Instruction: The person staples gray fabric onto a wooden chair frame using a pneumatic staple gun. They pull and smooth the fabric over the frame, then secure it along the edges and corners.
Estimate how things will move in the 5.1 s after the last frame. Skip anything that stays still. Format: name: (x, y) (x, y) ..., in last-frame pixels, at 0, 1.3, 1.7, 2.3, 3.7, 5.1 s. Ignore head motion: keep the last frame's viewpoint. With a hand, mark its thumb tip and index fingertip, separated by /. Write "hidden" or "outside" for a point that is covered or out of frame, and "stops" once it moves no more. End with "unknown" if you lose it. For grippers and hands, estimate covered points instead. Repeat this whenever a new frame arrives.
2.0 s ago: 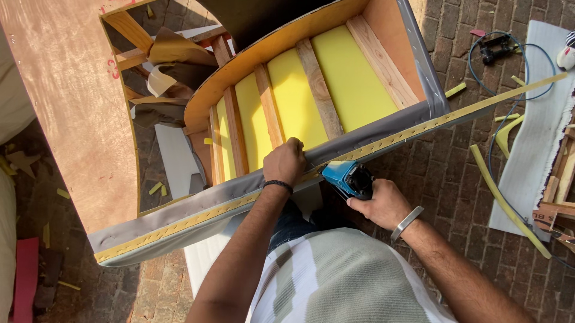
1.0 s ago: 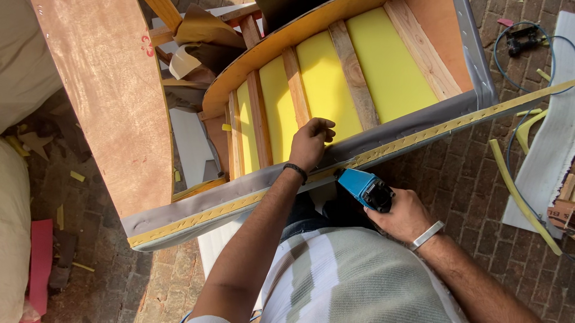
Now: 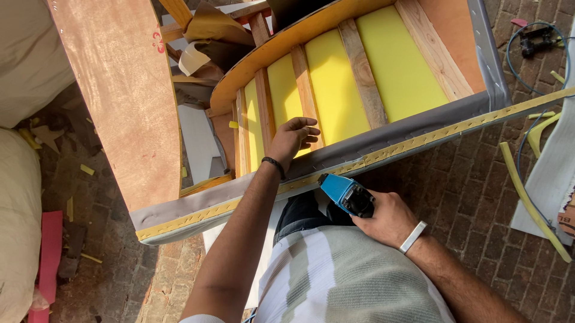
blue pneumatic staple gun: (349, 196) outside outside (512, 182) (355, 188) (470, 196)
left hand: (307, 129)/(315, 124) (552, 263)/(567, 225) (563, 205)/(534, 215) (509, 217)/(481, 200) (244, 172)/(249, 175) (352, 164)/(351, 152)
right hand: (355, 214)/(361, 208) outside (572, 223)/(559, 201) (513, 195)/(496, 180) (351, 211)/(348, 200) (447, 209)/(451, 210)

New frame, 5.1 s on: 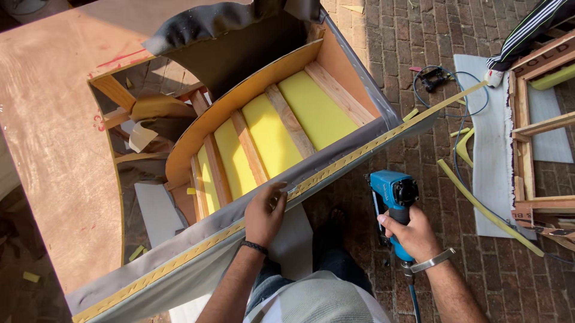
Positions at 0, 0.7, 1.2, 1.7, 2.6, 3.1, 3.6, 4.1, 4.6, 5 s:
blue pneumatic staple gun: (395, 202) (424, 147) (423, 136) (418, 135) (399, 149) (385, 156) (366, 166) (362, 173) (441, 164) (461, 167)
yellow tack strip piece: (447, 102) (447, 102) (447, 102) (447, 102) (447, 102) (447, 102) (447, 102) (447, 102) (433, 114) (389, 147)
left hand: (286, 194)/(283, 185) (366, 153)/(368, 148) (338, 148)/(338, 144) (331, 151)/(329, 150) (329, 151)/(330, 147) (306, 159)/(310, 150) (302, 159)/(307, 150) (301, 161)/(306, 150) (399, 130)/(402, 124) (411, 134)/(405, 128)
right hand: (381, 218)/(386, 218) (429, 166)/(435, 167) (434, 152)/(443, 151) (430, 152)/(438, 151) (412, 165)/(421, 163) (398, 173)/(405, 170) (380, 181)/(388, 177) (374, 188)/(383, 185) (436, 182)/(441, 185) (455, 183)/(458, 185)

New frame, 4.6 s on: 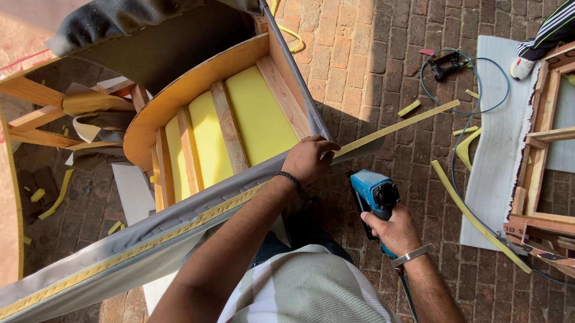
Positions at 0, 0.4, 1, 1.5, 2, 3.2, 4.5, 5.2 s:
blue pneumatic staple gun: (376, 197) (402, 200) (385, 186) (378, 185) (373, 157) (377, 167) (379, 195) (380, 200)
yellow tack strip piece: (397, 127) (350, 159) (377, 56) (386, 115) (400, 111) (405, 110) (357, 102) (361, 84)
left hand: (331, 155)/(338, 147) (346, 159)/(343, 151) (352, 127)/(349, 123) (358, 143)/(355, 137) (364, 143)/(360, 136) (364, 138)/(363, 136) (332, 150)/(330, 146) (347, 137)/(343, 137)
right hand: (366, 217)/(371, 220) (390, 218)/(394, 220) (377, 206)/(383, 209) (384, 204)/(392, 199) (388, 172)/(378, 156) (387, 189)/(393, 185) (370, 212)/(377, 217) (371, 218)/(376, 219)

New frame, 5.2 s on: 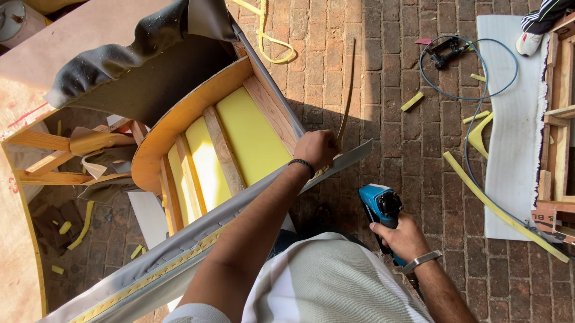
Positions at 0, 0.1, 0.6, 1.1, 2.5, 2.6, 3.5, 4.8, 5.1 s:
blue pneumatic staple gun: (382, 208) (385, 208) (373, 203) (314, 210) (235, 317) (231, 306) outside outside outside
yellow tack strip piece: (349, 92) (360, 68) (287, 92) (104, 243) outside outside outside outside outside
left hand: (339, 148)/(336, 148) (340, 140)/(333, 140) (298, 160)/(294, 161) (165, 253)/(170, 249) outside outside outside outside outside
right hand: (374, 227)/(380, 228) (376, 227)/(382, 227) (369, 221)/(375, 226) (316, 231)/(323, 232) outside outside/(250, 320) outside outside outside

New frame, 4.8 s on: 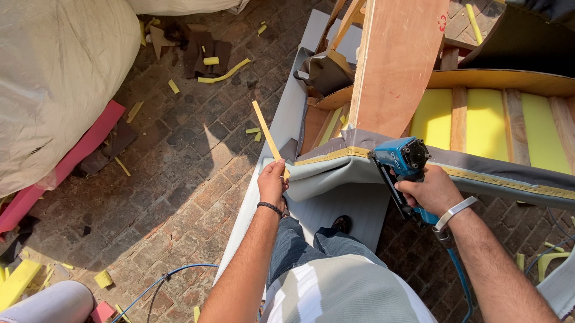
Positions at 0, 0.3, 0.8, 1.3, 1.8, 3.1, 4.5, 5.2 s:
blue pneumatic staple gun: (402, 168) (396, 167) (417, 189) (451, 251) outside outside outside outside
yellow tack strip piece: (269, 138) (270, 140) (280, 142) (309, 156) (327, 196) outside outside outside
left hand: (282, 161)/(285, 164) (282, 162)/(285, 165) (288, 165)/(295, 168) (317, 168)/(320, 173) (344, 218)/(344, 223) outside outside outside
right hand: (398, 187)/(397, 181) (389, 184)/(386, 177) (399, 205)/(400, 199) (413, 256)/(415, 260) outside outside outside outside

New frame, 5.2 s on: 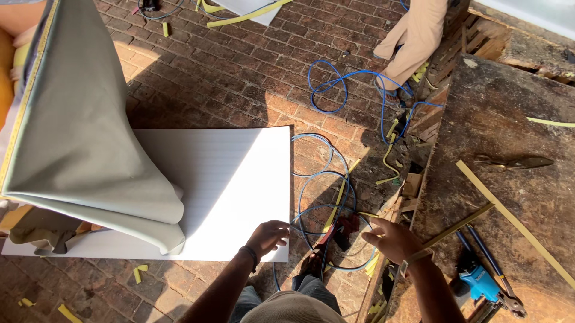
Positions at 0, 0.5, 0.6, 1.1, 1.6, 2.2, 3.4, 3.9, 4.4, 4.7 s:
gray upholstery fabric: (81, 144) (81, 144) (81, 144) (81, 144) (99, 156) (107, 132) (110, 152) (109, 167) (107, 166) (90, 155)
left hand: (286, 232)/(288, 227) (164, 239)/(171, 232) (141, 239)/(149, 231) (64, 219)/(70, 212) (16, 168)/(24, 162) (69, 185)/(83, 179) (37, 190)/(48, 188) (39, 182)/(43, 179) (28, 174)/(22, 175) (0, 182)/outside
right hand: (364, 235)/(373, 221) (174, 261)/(188, 231) (153, 264)/(166, 233) (109, 215)/(125, 192) (81, 211)/(90, 180) (79, 205)/(84, 206) (113, 188)/(115, 196) (113, 231)/(120, 230) (84, 262)/(83, 256) (118, 216)/(127, 214)

